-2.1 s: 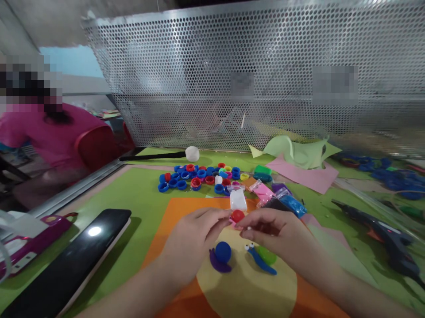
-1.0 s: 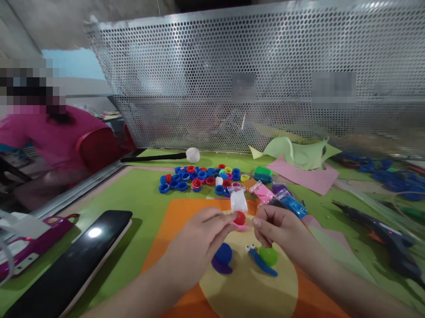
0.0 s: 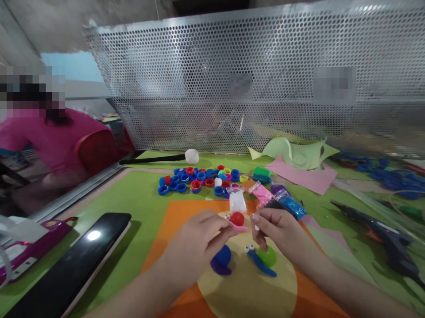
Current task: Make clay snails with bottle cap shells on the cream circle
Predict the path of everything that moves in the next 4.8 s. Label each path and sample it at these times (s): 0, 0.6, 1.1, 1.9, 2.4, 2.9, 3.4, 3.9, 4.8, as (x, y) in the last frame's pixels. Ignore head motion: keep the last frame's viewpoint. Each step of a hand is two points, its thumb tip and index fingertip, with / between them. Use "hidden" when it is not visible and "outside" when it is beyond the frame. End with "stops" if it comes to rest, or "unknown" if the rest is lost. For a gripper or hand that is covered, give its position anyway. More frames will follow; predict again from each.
tiny white clay ball: hidden hidden hidden hidden hidden hidden (223, 213) (228, 223) hidden
left hand: (232, 231)/(233, 236) (235, 231)/(243, 226) (227, 226)/(240, 218) (231, 234)/(239, 226) (233, 238)/(235, 234) (235, 242)/(237, 242) (222, 216)/(231, 207) (230, 224)/(236, 221) (216, 218)/(222, 220)
right hand: (247, 213)/(257, 239) (240, 223)/(244, 228) (239, 230)/(238, 229) (240, 230)/(234, 236) (240, 229)/(237, 244) (237, 237)/(237, 253) (241, 226)/(237, 230) (242, 224)/(244, 232) (243, 221)/(240, 232)

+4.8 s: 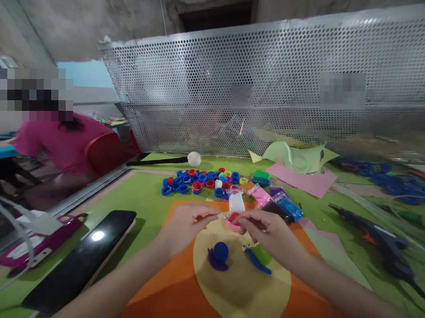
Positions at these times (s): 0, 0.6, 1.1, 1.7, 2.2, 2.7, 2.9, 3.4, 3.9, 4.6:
left hand: (216, 216)/(221, 218) (204, 230)/(205, 237) (203, 230)/(203, 237) (203, 234)/(204, 241) (206, 240)/(219, 228) (205, 238)/(217, 231) unknown
right hand: (241, 218)/(238, 229) (249, 210)/(245, 213) (252, 209)/(260, 222) (253, 214)/(251, 217) stops

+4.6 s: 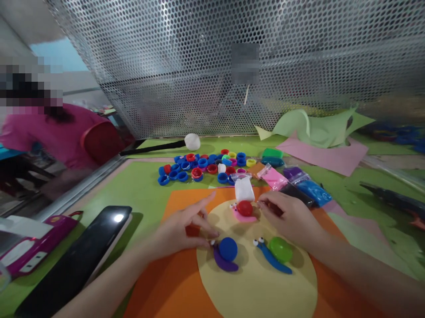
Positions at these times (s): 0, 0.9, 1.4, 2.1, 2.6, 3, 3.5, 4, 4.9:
tiny white clay ball: hidden hidden hidden (255, 267) (225, 257) (218, 232) hidden hidden hidden
left hand: (212, 243)/(212, 193) (213, 238)/(212, 191) (216, 233)/(215, 197) (238, 293)/(248, 282) (225, 263)/(235, 256) (218, 234)/(223, 219) (215, 238)/(227, 225) (202, 241)/(230, 224) (199, 248)/(225, 221)
right hand: (261, 205)/(261, 209) (261, 205)/(261, 210) (261, 206)/(260, 210) (237, 278)/(248, 287) (264, 225)/(249, 245) (270, 192)/(265, 208) (269, 194)/(264, 212) stops

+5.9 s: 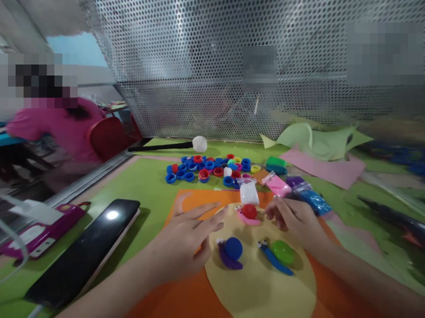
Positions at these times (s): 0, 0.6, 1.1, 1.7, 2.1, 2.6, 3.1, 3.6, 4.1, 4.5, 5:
bag of black clay: (297, 197) (290, 202) (267, 210) (271, 199) (273, 199) (284, 202) (276, 204) (274, 217) (257, 231) (252, 267) (260, 236)
bag of white clay: (248, 193) (248, 193) (248, 193) (248, 193) (247, 187) (254, 188) (249, 188) (243, 186) stops
left hand: (203, 234)/(229, 217) (208, 223)/(221, 210) (221, 217)/(225, 207) (247, 179)/(244, 171) (249, 173)/(246, 168) (252, 173)/(248, 169) (251, 179)/(253, 173) (250, 214)/(243, 228) (261, 246)/(246, 259) (251, 230)/(243, 249) (262, 229)/(251, 251)
right hand: (274, 198)/(268, 217) (288, 205)/(290, 196) (264, 216)/(262, 194) (271, 204)/(270, 190) (272, 205)/(270, 190) (268, 206)/(270, 185) (261, 207)/(269, 201) (258, 227)/(276, 215) (258, 229)/(266, 252) (252, 253)/(263, 260) (267, 260)/(256, 265)

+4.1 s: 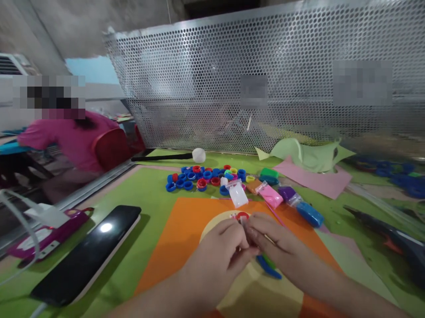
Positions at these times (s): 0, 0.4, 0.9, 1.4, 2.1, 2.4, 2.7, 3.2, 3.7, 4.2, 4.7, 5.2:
bag of black clay: (246, 231) (240, 262) (248, 236) (246, 242) (249, 230) (244, 225) (243, 231) (245, 235) (243, 236) (250, 239) (254, 235) (268, 255)
left hand: (250, 247)/(236, 257) (240, 231)/(234, 249) (250, 230)/(241, 251) (254, 237)/(234, 255) (250, 236)/(239, 257) (247, 235)/(242, 256) (248, 235)/(251, 266) (251, 236)/(238, 269) (248, 238)/(239, 273) (256, 245)/(253, 282) (242, 234)/(237, 272) (235, 235)/(229, 266)
right hand: (247, 231)/(254, 252) (241, 251)/(251, 258) (255, 260)/(246, 265) (247, 252)/(255, 262) (254, 247)/(253, 264) (249, 253)/(251, 261) (246, 256)/(257, 268) (246, 253)/(248, 272) (249, 256)/(249, 271) (251, 250)/(263, 276) (270, 237)/(279, 248) (263, 251)/(257, 228)

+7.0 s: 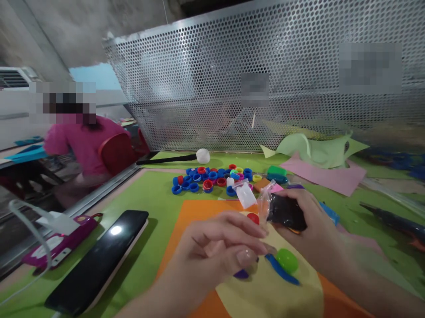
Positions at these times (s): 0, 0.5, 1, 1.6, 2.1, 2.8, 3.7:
bag of black clay: (285, 212) (282, 202) (282, 202) (278, 205) (273, 217) (275, 217) (278, 216)
left hand: (254, 248)/(268, 248) (259, 293)/(274, 262) (273, 311)/(285, 310) (249, 247)/(248, 247) (240, 230)/(240, 237) (222, 235)/(227, 242) (224, 237)/(230, 239)
right hand: (279, 216)/(278, 198) (273, 206)/(274, 195) (272, 205)/(274, 196) (272, 210)/(272, 198) (271, 223)/(265, 207) (270, 224)/(266, 209) (273, 221)/(268, 206)

